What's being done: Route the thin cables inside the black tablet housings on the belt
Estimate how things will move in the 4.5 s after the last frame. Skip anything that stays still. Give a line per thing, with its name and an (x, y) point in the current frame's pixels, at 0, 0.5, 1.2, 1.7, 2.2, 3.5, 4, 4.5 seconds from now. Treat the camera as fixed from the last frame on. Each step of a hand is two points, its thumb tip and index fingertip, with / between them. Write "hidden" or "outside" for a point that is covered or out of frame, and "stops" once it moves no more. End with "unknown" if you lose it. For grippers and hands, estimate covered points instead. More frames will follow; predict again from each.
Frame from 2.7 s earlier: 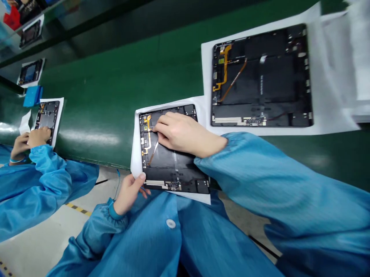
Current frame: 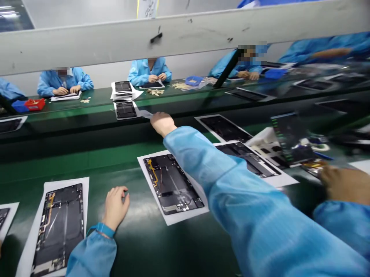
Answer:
black tablet housing on white sheet: (146, 115) (120, 183) (144, 256) (149, 254) stops
small black pry tool: hidden hidden (150, 220) (153, 223) (134, 212) hidden hidden hidden
left hand: (127, 195)/(128, 192) (118, 190)/(113, 195) (115, 267)/(109, 274) (123, 237)/(124, 239) (113, 265)/(111, 267) (114, 240)/(113, 240) (115, 238)/(114, 240) (118, 231)/(118, 235)
right hand: (155, 121)/(155, 122) (115, 219)/(113, 209) (149, 222)/(143, 219) (152, 224)/(145, 221) (130, 213)/(127, 212) (118, 227)/(116, 235) (122, 226)/(120, 234) (135, 243)/(130, 244)

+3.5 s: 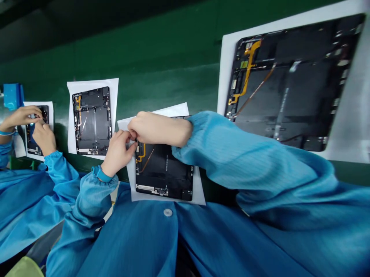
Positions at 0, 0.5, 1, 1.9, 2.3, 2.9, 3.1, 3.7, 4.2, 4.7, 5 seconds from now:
left hand: (134, 144)/(133, 144) (134, 142)/(134, 144) (138, 138)/(138, 141) (145, 137)/(147, 142) (149, 136)/(148, 141) (147, 137)/(147, 139) (150, 140)/(150, 141) (150, 135)/(150, 139) (142, 162)/(140, 148) (138, 166)/(136, 171) (138, 164)/(135, 170)
right hand: (139, 135)/(135, 140) (143, 135)/(140, 140) (154, 150)/(149, 148) (159, 147)/(154, 144) (160, 147)/(156, 144) (165, 148)/(158, 145) (164, 148)/(157, 145) (165, 147)/(157, 143) (142, 165)/(141, 169) (144, 158)/(141, 163) (143, 157)/(141, 162)

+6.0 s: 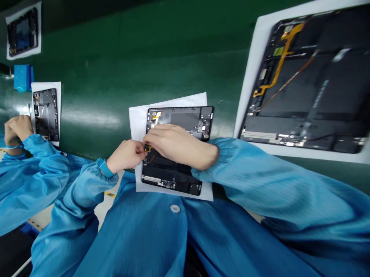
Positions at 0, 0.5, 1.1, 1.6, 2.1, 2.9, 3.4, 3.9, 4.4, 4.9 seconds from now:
left hand: (142, 154)/(140, 159) (143, 148)/(140, 152) (142, 148)/(141, 151) (144, 141)/(141, 146) (146, 134)/(141, 140) (144, 127)/(148, 130) (146, 125)/(149, 130) (151, 125)/(151, 132) (154, 125)/(156, 127) (140, 157)/(136, 164)
right hand: (149, 143)/(147, 147) (150, 141)/(147, 144) (150, 132)/(147, 136) (153, 129)/(146, 130) (153, 127)/(147, 131) (165, 135)/(161, 137) (167, 134)/(162, 136) (168, 131)/(164, 135) (171, 137)/(166, 136) (170, 148)/(162, 143)

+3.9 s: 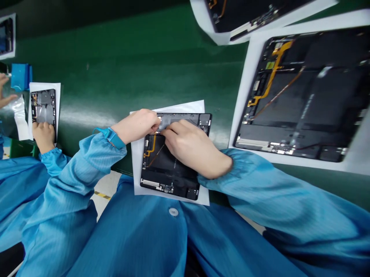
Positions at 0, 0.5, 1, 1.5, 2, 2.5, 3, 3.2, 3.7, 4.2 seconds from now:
black tablet housing on white sheet: (175, 155) (175, 155) (175, 155) (175, 155) (175, 155) (173, 156) (115, 128) (86, 114) (88, 104) (88, 104)
black tablet housing on white sheet: (251, 11) (251, 11) (251, 11) (251, 11) (251, 11) (251, 11) (251, 11) (251, 11) outside outside
small black pry tool: hidden hidden hidden hidden hidden (204, 139) (187, 148) (185, 150) hidden hidden
left hand: (150, 129)/(151, 136) (153, 129)/(156, 131) (139, 161)/(135, 167) (142, 154)/(138, 160) (142, 152)/(139, 158) (143, 180)/(136, 193) (92, 148)/(95, 157) (74, 138)/(76, 146) (124, 40)/(109, 51) (122, 8)/(122, 6)
right hand: (167, 136)/(162, 139) (170, 142)/(164, 140) (169, 153)/(161, 147) (167, 153)/(160, 151) (167, 153)/(160, 150) (203, 145)/(198, 137) (186, 149)/(179, 147) (180, 148)/(172, 148) (172, 148)/(162, 148) (167, 146)/(159, 146)

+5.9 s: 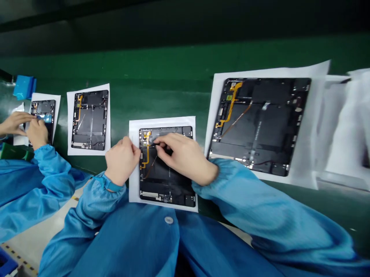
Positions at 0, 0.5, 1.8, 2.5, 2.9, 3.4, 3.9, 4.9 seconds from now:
left hand: (132, 146)/(129, 147) (127, 153)/(132, 143) (139, 148)/(137, 149) (145, 140)/(143, 145) (147, 143)/(147, 147) (151, 143)/(151, 146) (134, 146)/(138, 144) (139, 169)/(136, 174)
right hand: (158, 146)/(153, 145) (140, 136)/(140, 138) (145, 142)/(141, 146) (160, 151)/(156, 152) (160, 151)/(158, 150) (163, 149)/(159, 151) (166, 149)/(158, 149) (145, 165)/(141, 168)

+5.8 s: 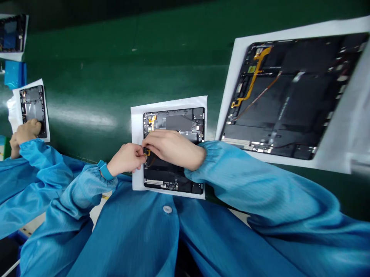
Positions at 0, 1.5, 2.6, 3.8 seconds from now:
left hand: (141, 160)/(140, 163) (143, 146)/(140, 150) (142, 130)/(143, 133) (143, 127)/(142, 126)
right hand: (146, 145)/(144, 150) (148, 133)/(144, 135) (160, 134)/(155, 138) (170, 140)/(161, 136)

